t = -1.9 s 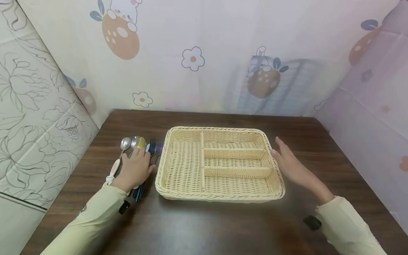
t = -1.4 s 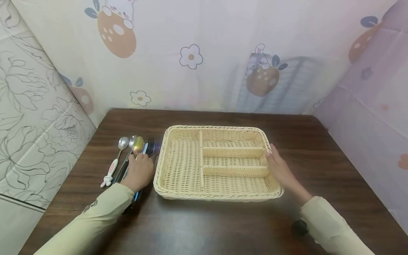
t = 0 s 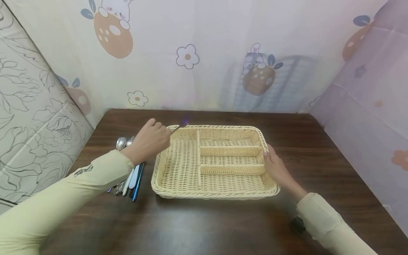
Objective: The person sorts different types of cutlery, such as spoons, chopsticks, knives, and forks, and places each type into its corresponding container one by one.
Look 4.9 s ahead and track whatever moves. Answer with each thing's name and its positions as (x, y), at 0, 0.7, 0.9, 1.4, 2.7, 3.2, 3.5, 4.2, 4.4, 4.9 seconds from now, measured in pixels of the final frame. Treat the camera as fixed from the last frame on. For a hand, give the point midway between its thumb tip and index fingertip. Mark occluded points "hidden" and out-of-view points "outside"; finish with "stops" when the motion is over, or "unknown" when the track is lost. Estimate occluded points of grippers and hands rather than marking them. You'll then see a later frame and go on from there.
purple fork: (166, 137) (177, 143) (177, 147) (178, 153) (178, 161) stops
blue fork: (141, 171) (141, 171) (141, 171) (141, 171) (141, 171) (141, 171) (142, 170) (146, 169) (146, 161) (169, 154)
left hand: (166, 139) (177, 146) (176, 150) (180, 157) (175, 148) (147, 164) (147, 166) (150, 163) (149, 156) (173, 149)

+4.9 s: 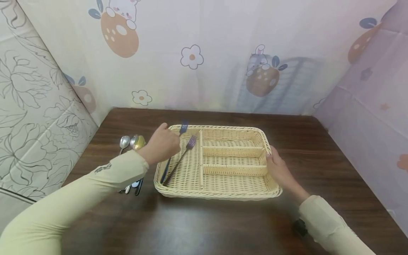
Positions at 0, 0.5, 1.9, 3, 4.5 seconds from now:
blue fork: (171, 153) (182, 158) (182, 163) stops
black fork: (143, 165) (143, 165) hidden (143, 163) (179, 153)
left hand: (176, 148) (188, 157) (181, 147) (151, 162) (187, 148)

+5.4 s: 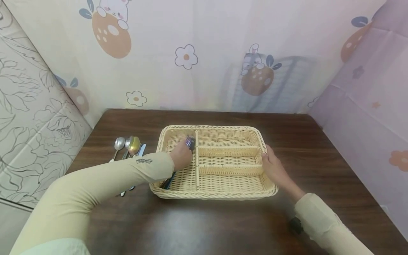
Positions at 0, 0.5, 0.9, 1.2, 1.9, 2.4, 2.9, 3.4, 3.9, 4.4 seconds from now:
iridescent gold-purple spoon: (127, 161) (127, 161) (127, 161) (127, 161) (123, 161) (120, 153) (137, 133) (187, 129) (219, 132) (226, 137)
left hand: (188, 160) (178, 152) (138, 151) (135, 159) (132, 164) (131, 155) (148, 140) (192, 131) (224, 133) (238, 140)

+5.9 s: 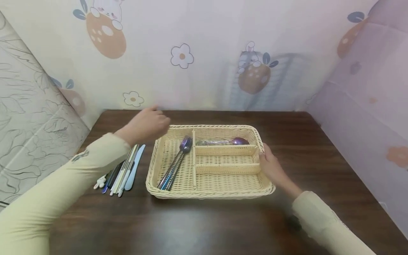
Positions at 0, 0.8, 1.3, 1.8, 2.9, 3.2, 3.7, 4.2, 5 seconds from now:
spoon with white bunny handle: (108, 164) (108, 163) (107, 163) (104, 143) (200, 129) (217, 132) (220, 141) stops
left hand: (170, 128) (114, 164) (115, 163) (114, 142) (210, 129) (225, 135) (230, 144) (226, 145) (172, 133)

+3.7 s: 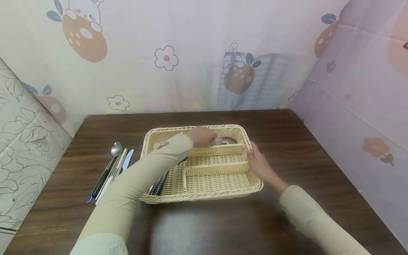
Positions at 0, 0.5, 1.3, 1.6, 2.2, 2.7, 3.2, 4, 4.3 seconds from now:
silver spoon with black handle: (106, 169) (106, 169) (106, 169) (106, 169) (103, 171) (103, 170) (93, 166) (151, 129) (186, 130)
left hand: (219, 144) (215, 145) (160, 135) (126, 150) (113, 164) (113, 164) (110, 157) (163, 127) (194, 127)

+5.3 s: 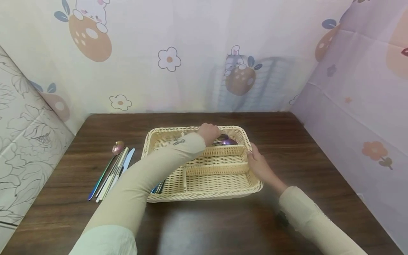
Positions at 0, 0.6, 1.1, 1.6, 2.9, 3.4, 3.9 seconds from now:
long rainbow spoon: (105, 171) (105, 171) (105, 171) (105, 171) (99, 163) (105, 136) (151, 124)
left hand: (219, 137) (224, 138) (221, 137) (152, 130) (105, 162) (115, 137) (164, 124)

